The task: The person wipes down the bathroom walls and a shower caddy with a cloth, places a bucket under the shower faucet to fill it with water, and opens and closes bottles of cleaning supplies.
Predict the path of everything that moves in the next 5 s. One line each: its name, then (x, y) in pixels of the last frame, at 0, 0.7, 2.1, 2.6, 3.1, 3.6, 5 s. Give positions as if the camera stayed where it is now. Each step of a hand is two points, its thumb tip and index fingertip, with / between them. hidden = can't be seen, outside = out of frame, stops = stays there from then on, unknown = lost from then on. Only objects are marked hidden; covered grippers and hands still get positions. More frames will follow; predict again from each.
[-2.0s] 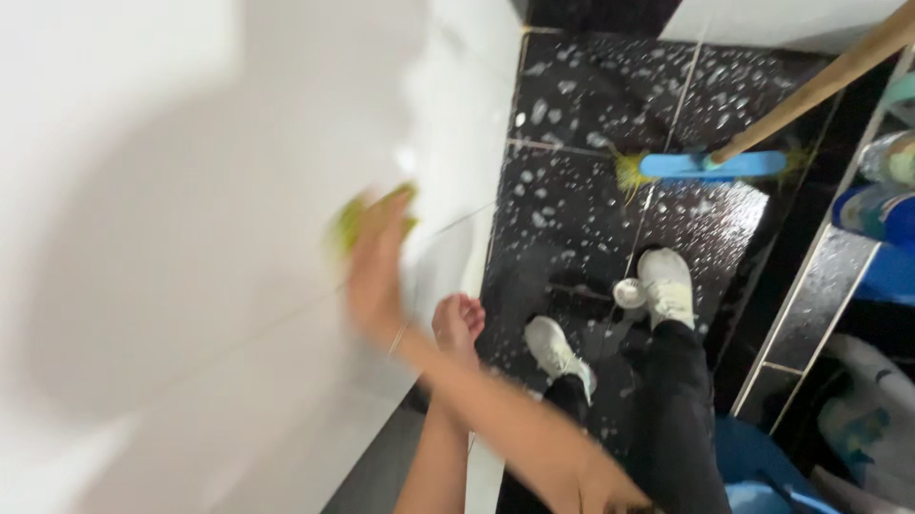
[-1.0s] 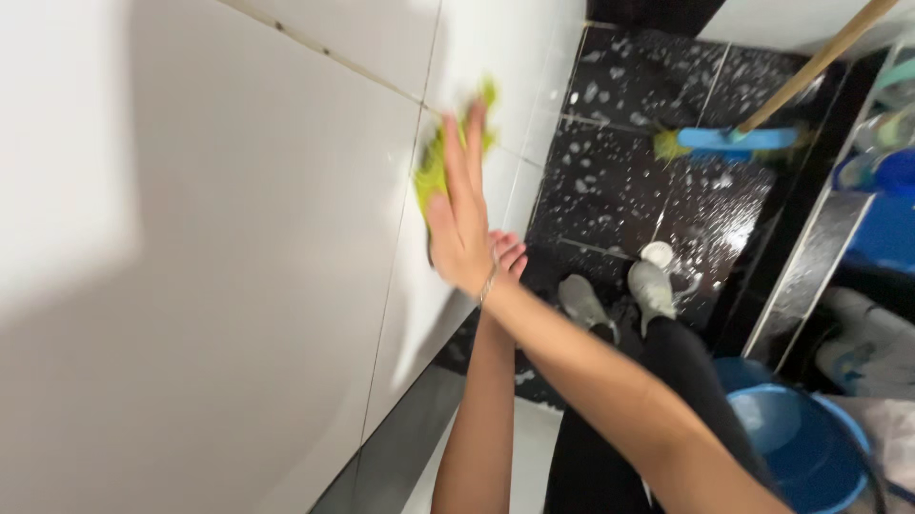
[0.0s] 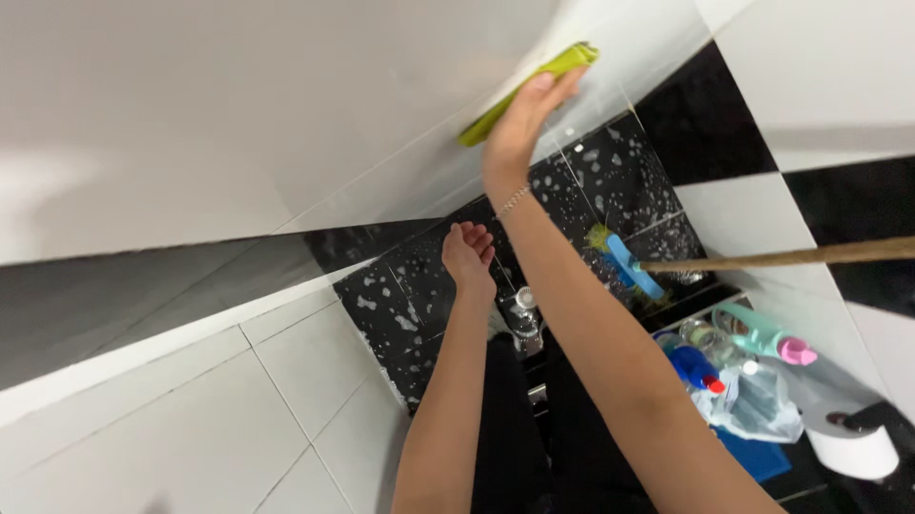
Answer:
yellow-green cloth: (526, 90) (516, 23) (233, 143) (195, 103) (103, 209) (68, 239) (101, 330)
left hand: (453, 231)/(471, 232) (422, 185)/(438, 184) (304, 236)/(308, 229) (301, 269)/(303, 262) (308, 301)/(307, 296) (313, 328)/(312, 321) (286, 352)/(280, 344)
right hand: (542, 87)/(583, 69) (531, 1)/outside (237, 192)/(196, 173) (245, 164)/(214, 157) (158, 264)/(111, 266) (125, 280)/(60, 276) (131, 337)/(101, 357)

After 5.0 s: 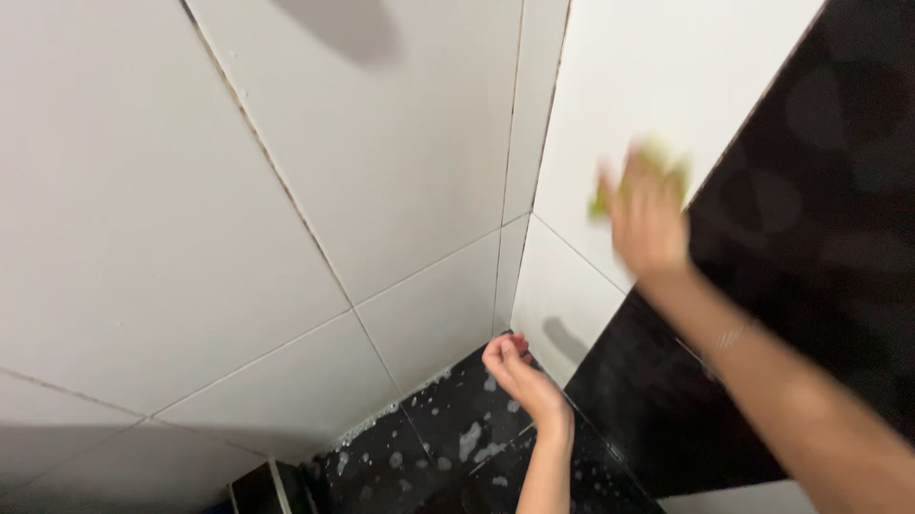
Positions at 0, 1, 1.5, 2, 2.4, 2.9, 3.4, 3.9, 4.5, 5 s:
yellow-green cloth: (643, 178) (641, 336) outside outside outside outside outside outside outside outside
left hand: (505, 342)/(514, 336) (540, 378)/(543, 375) (663, 512)/(658, 498) outside outside outside outside outside outside (600, 487)/(586, 473)
right hand: (611, 196)/(607, 162) (620, 360)/(609, 322) outside outside outside outside outside outside outside outside

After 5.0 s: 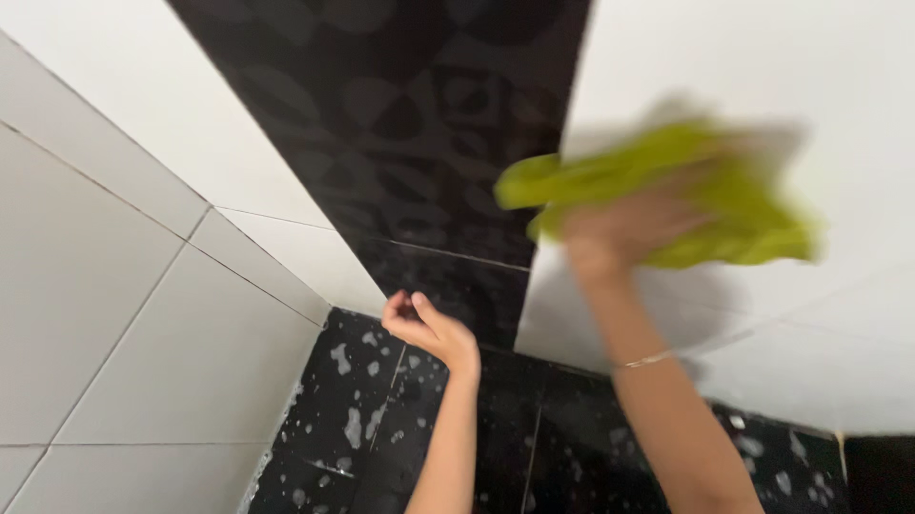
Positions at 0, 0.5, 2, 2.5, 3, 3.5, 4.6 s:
yellow-green cloth: (665, 188) (534, 176) (270, 250) (191, 158) (345, 227) (337, 248) (414, 303)
left hand: (416, 294)/(401, 292) (295, 330)/(288, 327) (237, 338)/(250, 329) (257, 336)/(274, 339) (251, 371)/(267, 377) (279, 368)/(291, 373) (328, 339)/(339, 348)
right hand: (587, 191)/(657, 159) (451, 209)/(446, 181) (260, 258)/(232, 249) (176, 182)/(131, 153) (314, 234)/(308, 214) (330, 258)/(327, 245) (404, 313)/(395, 297)

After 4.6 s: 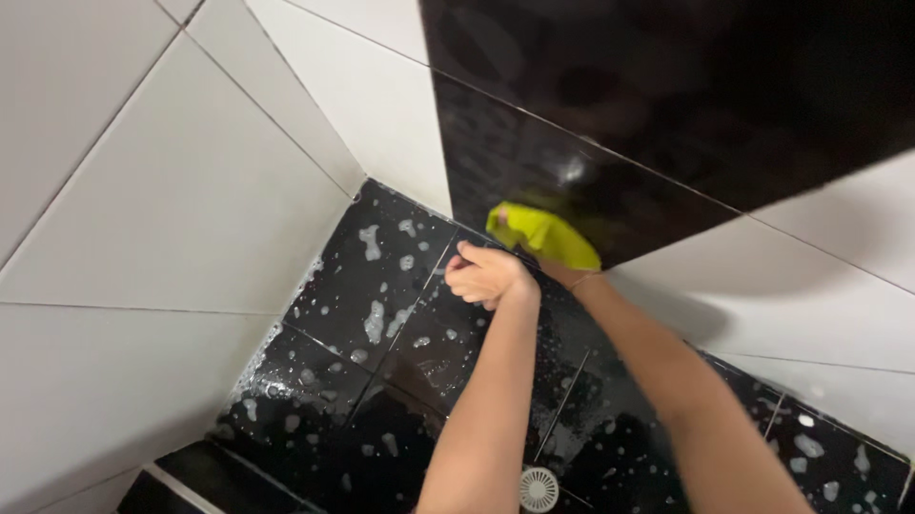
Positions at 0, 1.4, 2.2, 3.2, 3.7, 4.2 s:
yellow-green cloth: (543, 236) (617, 291) (584, 234) (582, 275) outside (575, 328)
left hand: (460, 245)/(462, 257) (500, 250)/(494, 263) (472, 261)/(476, 275) (486, 275)/(477, 290) (511, 293)/(505, 309) (456, 317)/(451, 332)
right hand: (528, 242)/(525, 221) (606, 289)/(602, 277) (569, 239)/(566, 224) (564, 277)/(559, 255) outside (545, 299)/(594, 320)

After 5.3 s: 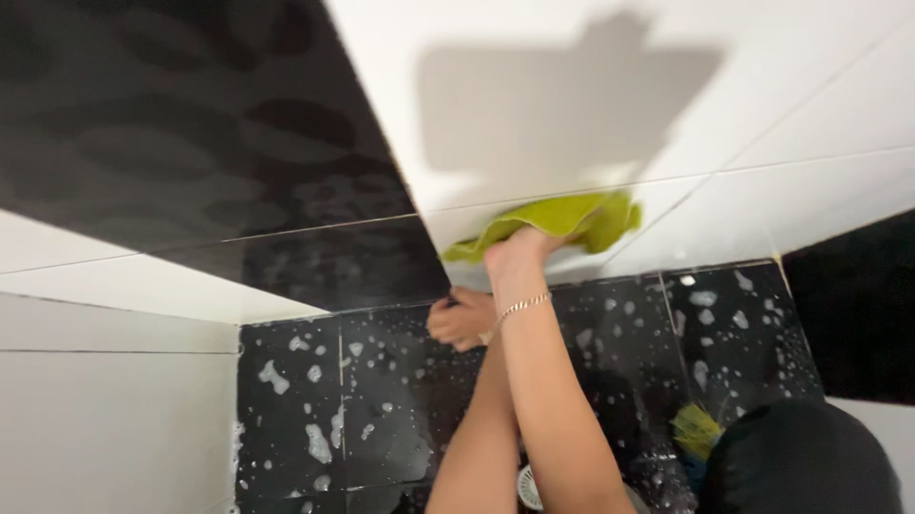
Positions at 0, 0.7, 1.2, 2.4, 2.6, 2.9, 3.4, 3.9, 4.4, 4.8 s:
yellow-green cloth: (550, 221) (817, 117) (800, 223) (656, 253) (595, 257) (681, 259) (662, 238) (729, 260) (767, 211) (646, 243)
left hand: (454, 282)/(442, 296) (490, 281)/(469, 292) (501, 286)/(481, 295) (504, 302)/(491, 310) (503, 309)/(492, 319) (505, 308)/(500, 320) (519, 306)/(514, 316) (512, 317)/(505, 325) (517, 328)/(517, 329) (489, 337)/(489, 337)
right hand: (578, 196)/(550, 173) (772, 170)/(728, 136) (720, 185)/(672, 166) (713, 226)/(679, 202) (610, 220)/(584, 194) (703, 229)/(673, 189) (718, 231)/(671, 202) (786, 245)/(746, 218) (690, 209)/(760, 169) (681, 234)/(630, 217)

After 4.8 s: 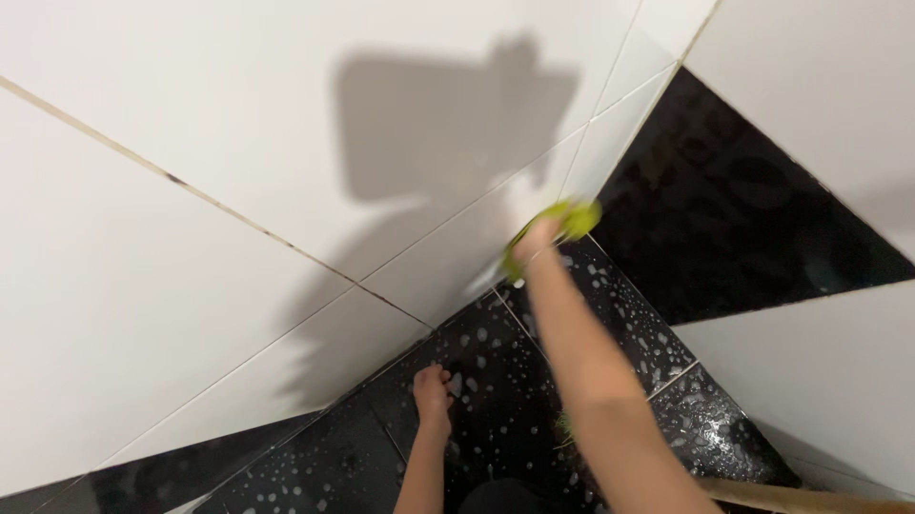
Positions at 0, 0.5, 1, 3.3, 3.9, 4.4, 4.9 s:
yellow-green cloth: (553, 231) (640, 292) hidden hidden hidden hidden hidden
left hand: (438, 365)/(441, 366) (513, 390)/(512, 388) outside unknown
right hand: (576, 213)/(535, 212) (697, 240)/(639, 223) unknown

